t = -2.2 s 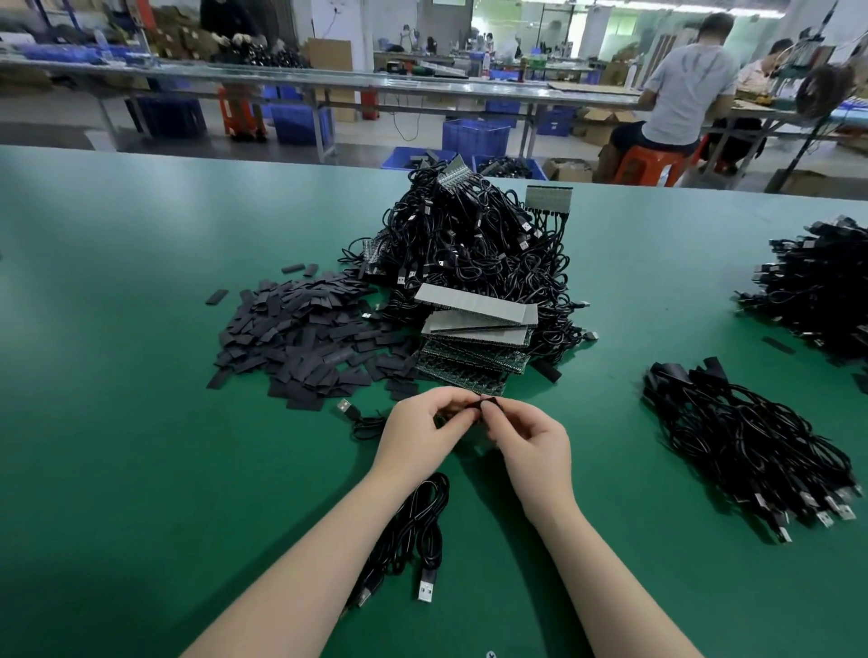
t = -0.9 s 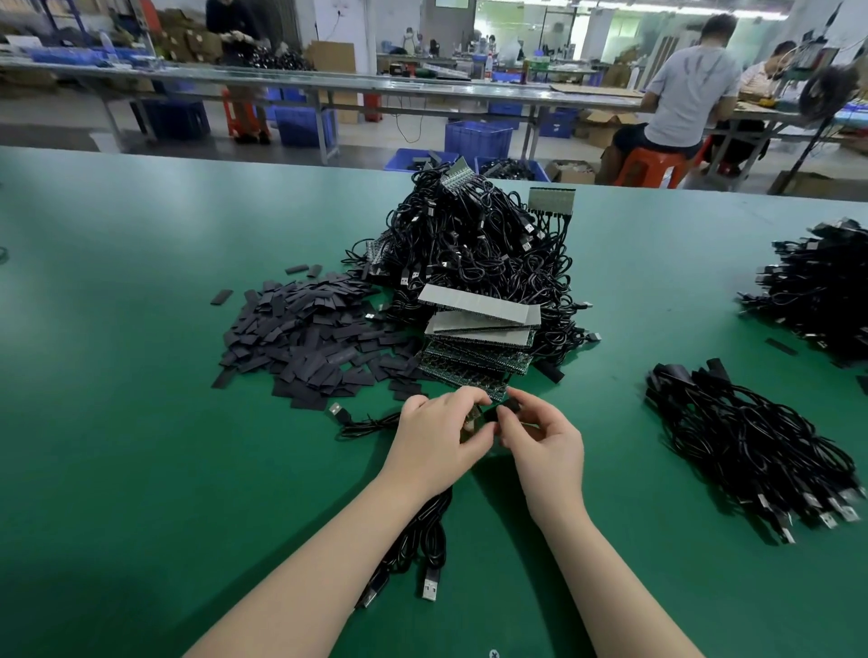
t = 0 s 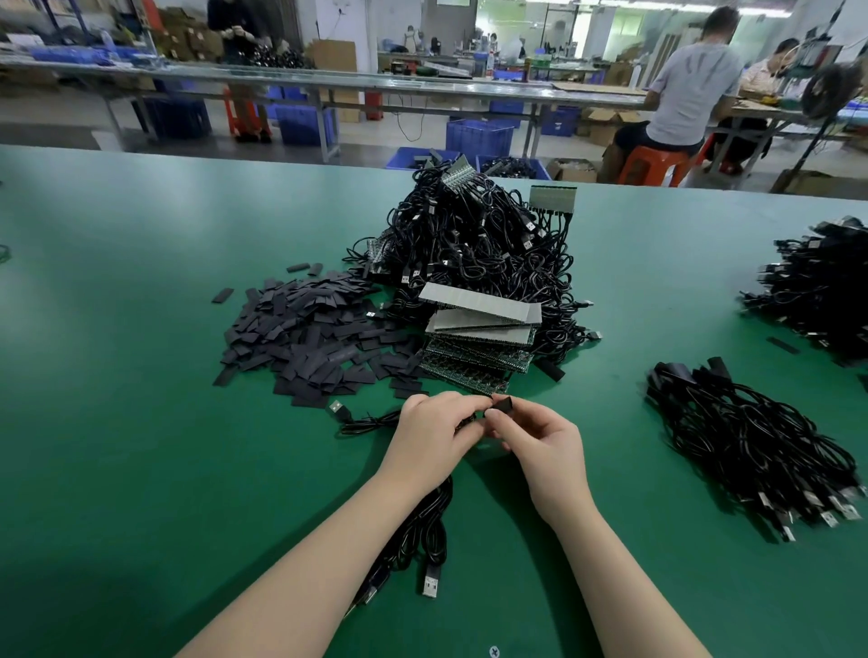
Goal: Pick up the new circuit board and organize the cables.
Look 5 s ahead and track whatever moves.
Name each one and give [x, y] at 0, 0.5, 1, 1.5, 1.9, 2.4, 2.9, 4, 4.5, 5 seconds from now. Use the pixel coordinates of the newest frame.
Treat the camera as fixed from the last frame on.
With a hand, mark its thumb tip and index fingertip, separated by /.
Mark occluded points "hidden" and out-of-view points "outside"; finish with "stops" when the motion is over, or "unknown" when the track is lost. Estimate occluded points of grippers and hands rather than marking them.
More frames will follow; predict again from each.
left hand: [484, 413]/[493, 394] [473, 418]/[489, 381] [468, 410]/[486, 388] [462, 406]/[486, 383] [469, 408]/[487, 385] [470, 410]/[490, 385] [472, 411]/[491, 385] [482, 410]/[483, 398] [485, 414]/[485, 402] [480, 409]/[483, 401]
right hand: [487, 414]/[491, 399] [496, 411]/[502, 408] [504, 406]/[511, 403] [492, 397]/[501, 395] [502, 396]/[507, 396] [498, 401]/[503, 396] [494, 401]/[500, 397] [490, 404]/[496, 401] [498, 399]/[500, 401] [489, 404]/[491, 401]

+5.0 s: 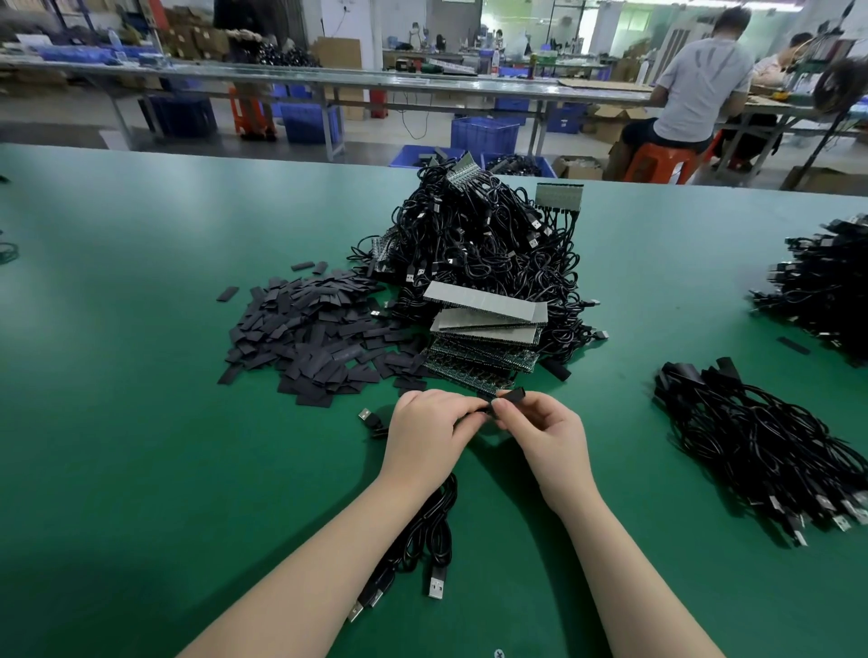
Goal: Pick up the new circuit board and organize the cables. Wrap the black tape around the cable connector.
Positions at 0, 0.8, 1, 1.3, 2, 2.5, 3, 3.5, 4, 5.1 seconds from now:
black USB cable with small circuit board: [381, 430] [379, 431] [377, 432] [378, 432] [377, 430] [605, 405] [713, 417] hidden hidden hidden
black USB cable with small circuit board: [408, 545] [408, 545] [408, 545] [408, 545] [408, 545] [408, 545] [408, 545] [394, 527] [409, 526] [433, 518]
black USB cable with small circuit board: [422, 529] [422, 529] [422, 529] [422, 529] [422, 529] [422, 529] [422, 529] [415, 520] [425, 516] [446, 509]
black USB cable with small circuit board: [439, 526] [439, 526] [439, 526] [439, 526] [439, 526] [439, 526] [439, 526] [438, 517] [446, 513] [468, 501]
flat black sleeve: [510, 397] [502, 394] [502, 396] [500, 395] [500, 392] [685, 365] [686, 372] stops
left hand: [485, 409]/[488, 401] [484, 406]/[485, 396] [484, 407]/[484, 397] [487, 410]/[486, 388] [470, 412]/[482, 391] [455, 402]/[480, 386] [456, 406]/[477, 400] [412, 384]/[431, 374] [460, 413]/[465, 393] [491, 408]/[492, 401]
right hand: [495, 404]/[496, 401] [494, 404]/[514, 364] [494, 406]/[506, 370] [499, 403]/[505, 374] [475, 410]/[474, 421] [659, 370]/[649, 376] [687, 387]/[703, 371] [415, 437]/[446, 414] [455, 427]/[467, 398] [497, 401]/[501, 398]

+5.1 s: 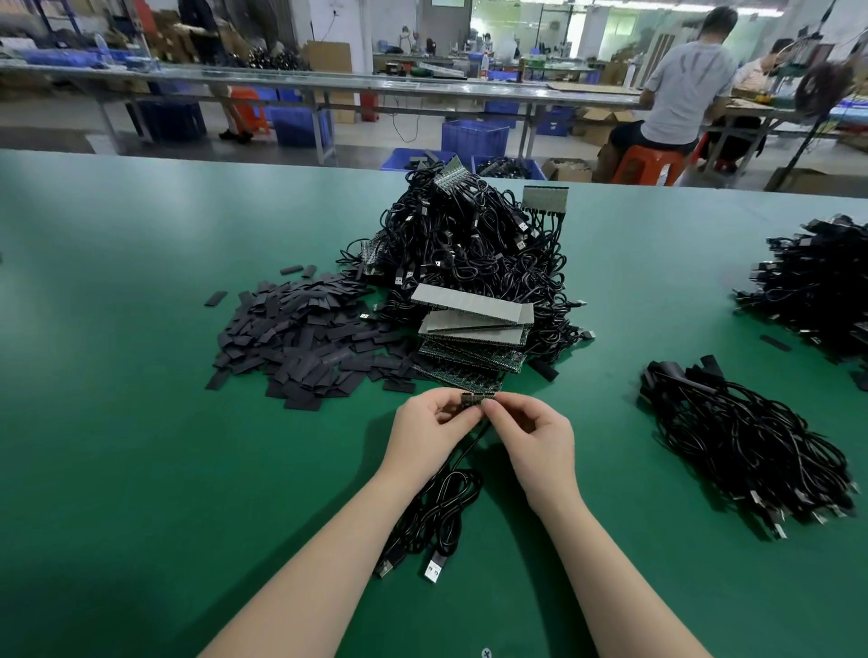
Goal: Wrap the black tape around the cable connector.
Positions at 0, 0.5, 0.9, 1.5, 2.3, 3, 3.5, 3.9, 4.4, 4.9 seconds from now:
black USB cable with small circuit board: [418, 518] [417, 522] [416, 523] [424, 524] [357, 430] stops
black USB cable with small circuit board: [434, 510] [433, 511] [432, 512] [441, 513] [451, 501] stops
black USB cable with small circuit board: [456, 502] [454, 504] [454, 504] [465, 504] [512, 455] [580, 478] stops
flat black sleeve: hidden hidden hidden hidden hidden [363, 361] [474, 403] [478, 406] [495, 403] [511, 402]
left hand: [479, 409]/[479, 402] [477, 411]/[477, 410] [479, 414]/[479, 415] [478, 408]/[471, 373] [327, 328]/[342, 315] [345, 366]/[366, 346] [461, 389]/[473, 386] [477, 424]/[493, 397] [469, 418]/[485, 397] [482, 443]/[488, 430]
right hand: [484, 402]/[488, 399] [482, 406]/[487, 408] [479, 407]/[488, 414] [513, 392]/[514, 402] [508, 354]/[514, 359] [461, 422]/[465, 415] [465, 418]/[471, 392] [487, 404]/[484, 406] [483, 411]/[484, 392] [496, 406]/[496, 405]

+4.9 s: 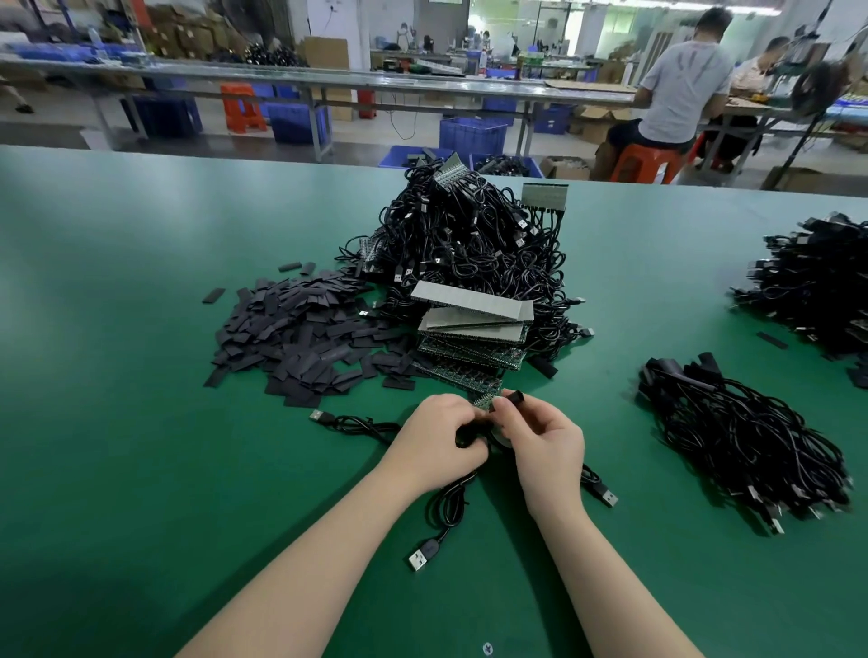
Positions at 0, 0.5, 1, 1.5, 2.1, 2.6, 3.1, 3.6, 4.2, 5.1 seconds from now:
black USB cable with small circuit board: [364, 427] [362, 415] [353, 418] [343, 433] [350, 426] [365, 415] stops
left hand: [482, 440]/[487, 426] [475, 432]/[477, 428] [470, 422]/[465, 414] [456, 411]/[443, 420] [469, 419]/[472, 403] [475, 418]/[483, 400] [469, 415]/[482, 397] [470, 416]/[482, 397] [470, 417]/[483, 398] [473, 420]/[476, 388]
right hand: [496, 403]/[497, 402] [501, 399]/[500, 399] [497, 400]/[496, 404] [491, 402]/[494, 400] [498, 402]/[499, 399] [498, 403]/[496, 398] [493, 403]/[493, 397] [487, 406]/[489, 399] [484, 406]/[484, 400] [479, 409]/[475, 402]

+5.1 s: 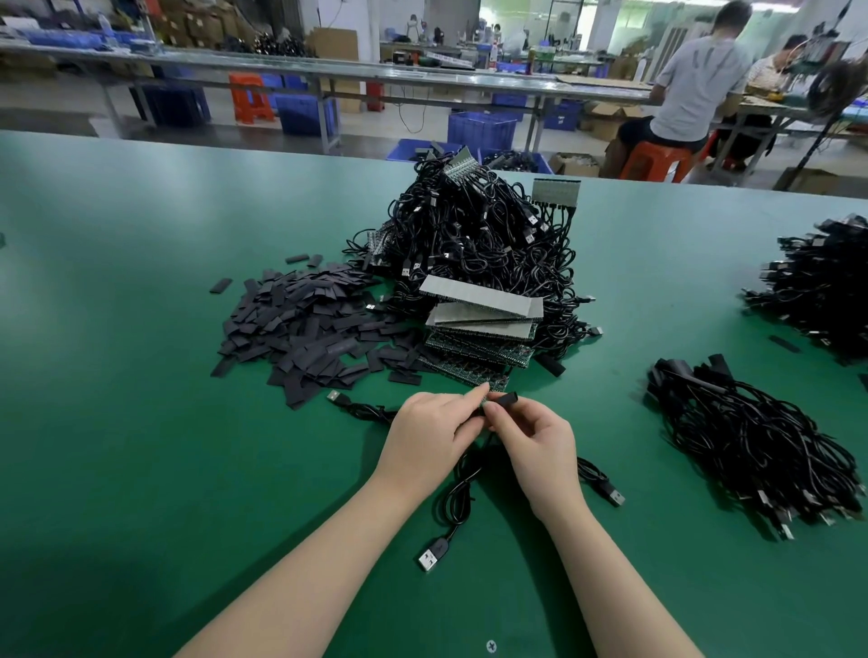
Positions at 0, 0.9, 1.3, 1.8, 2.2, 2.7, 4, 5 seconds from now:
left hand: [480, 417]/[483, 384] [487, 414]/[485, 396] [480, 409]/[482, 394] [484, 411]/[485, 402] [480, 412]/[484, 399] [478, 411]/[488, 395] [478, 410]/[482, 394] [478, 416]/[479, 394]
right hand: [486, 406]/[483, 399] [502, 400]/[502, 387] [505, 398]/[510, 380] [500, 402]/[500, 397] [498, 404]/[498, 396] [487, 405]/[486, 407] [493, 402]/[490, 414] [502, 398]/[511, 371]

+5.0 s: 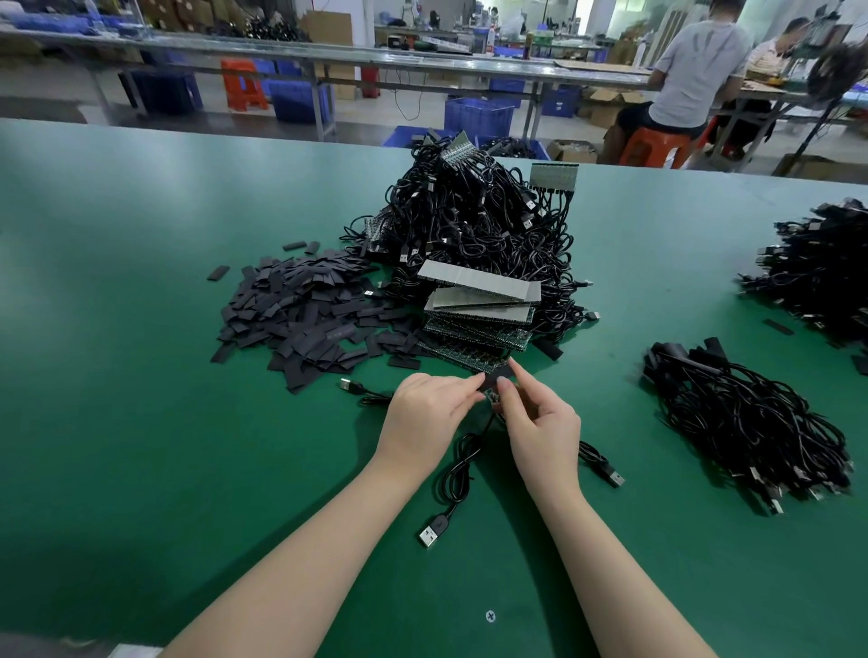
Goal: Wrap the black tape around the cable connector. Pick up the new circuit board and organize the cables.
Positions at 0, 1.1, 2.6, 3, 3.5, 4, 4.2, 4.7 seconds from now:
black USB cable with small circuit board: [378, 399] [384, 402] [713, 394] hidden hidden hidden hidden hidden
black USB cable with small circuit board: [458, 475] [458, 475] [458, 475] [458, 474] [431, 485] stops
black USB cable with small circuit board: [587, 452] [587, 452] [587, 452] [497, 385] [450, 469] [460, 478] [460, 478] [462, 469]
flat black sleeve: [499, 376] [516, 371] [676, 347] [683, 375] stops
left hand: [477, 398]/[477, 377] [480, 394]/[482, 391] [461, 381]/[469, 361] [468, 380]/[477, 390] [464, 373]/[466, 374] [473, 393]/[473, 383] [468, 392]/[470, 383] [457, 376]/[454, 372]
right hand: [500, 380]/[509, 353] [517, 379]/[534, 366] [684, 353]/[688, 340] [489, 380]/[509, 385] [468, 377]/[470, 386] [473, 385]/[475, 380] [472, 385]/[476, 384] [485, 378]/[487, 387]

